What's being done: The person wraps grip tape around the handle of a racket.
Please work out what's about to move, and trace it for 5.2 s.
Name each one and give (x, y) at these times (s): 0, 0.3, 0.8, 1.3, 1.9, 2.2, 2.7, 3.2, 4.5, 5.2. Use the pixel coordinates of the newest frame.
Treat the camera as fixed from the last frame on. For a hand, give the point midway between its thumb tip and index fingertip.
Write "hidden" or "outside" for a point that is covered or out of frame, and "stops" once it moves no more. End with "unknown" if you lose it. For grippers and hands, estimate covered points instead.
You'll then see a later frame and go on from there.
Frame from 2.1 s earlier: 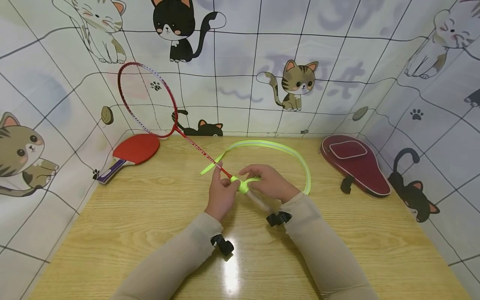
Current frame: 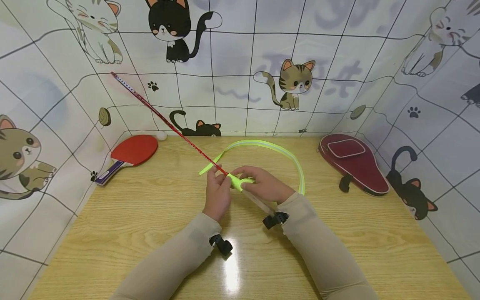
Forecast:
red badminton racket: (180, 134) (178, 134) (174, 133) (173, 135) stops
left hand: (228, 170) (229, 173) (233, 175) (233, 178) (232, 180) (233, 180) (236, 177) stops

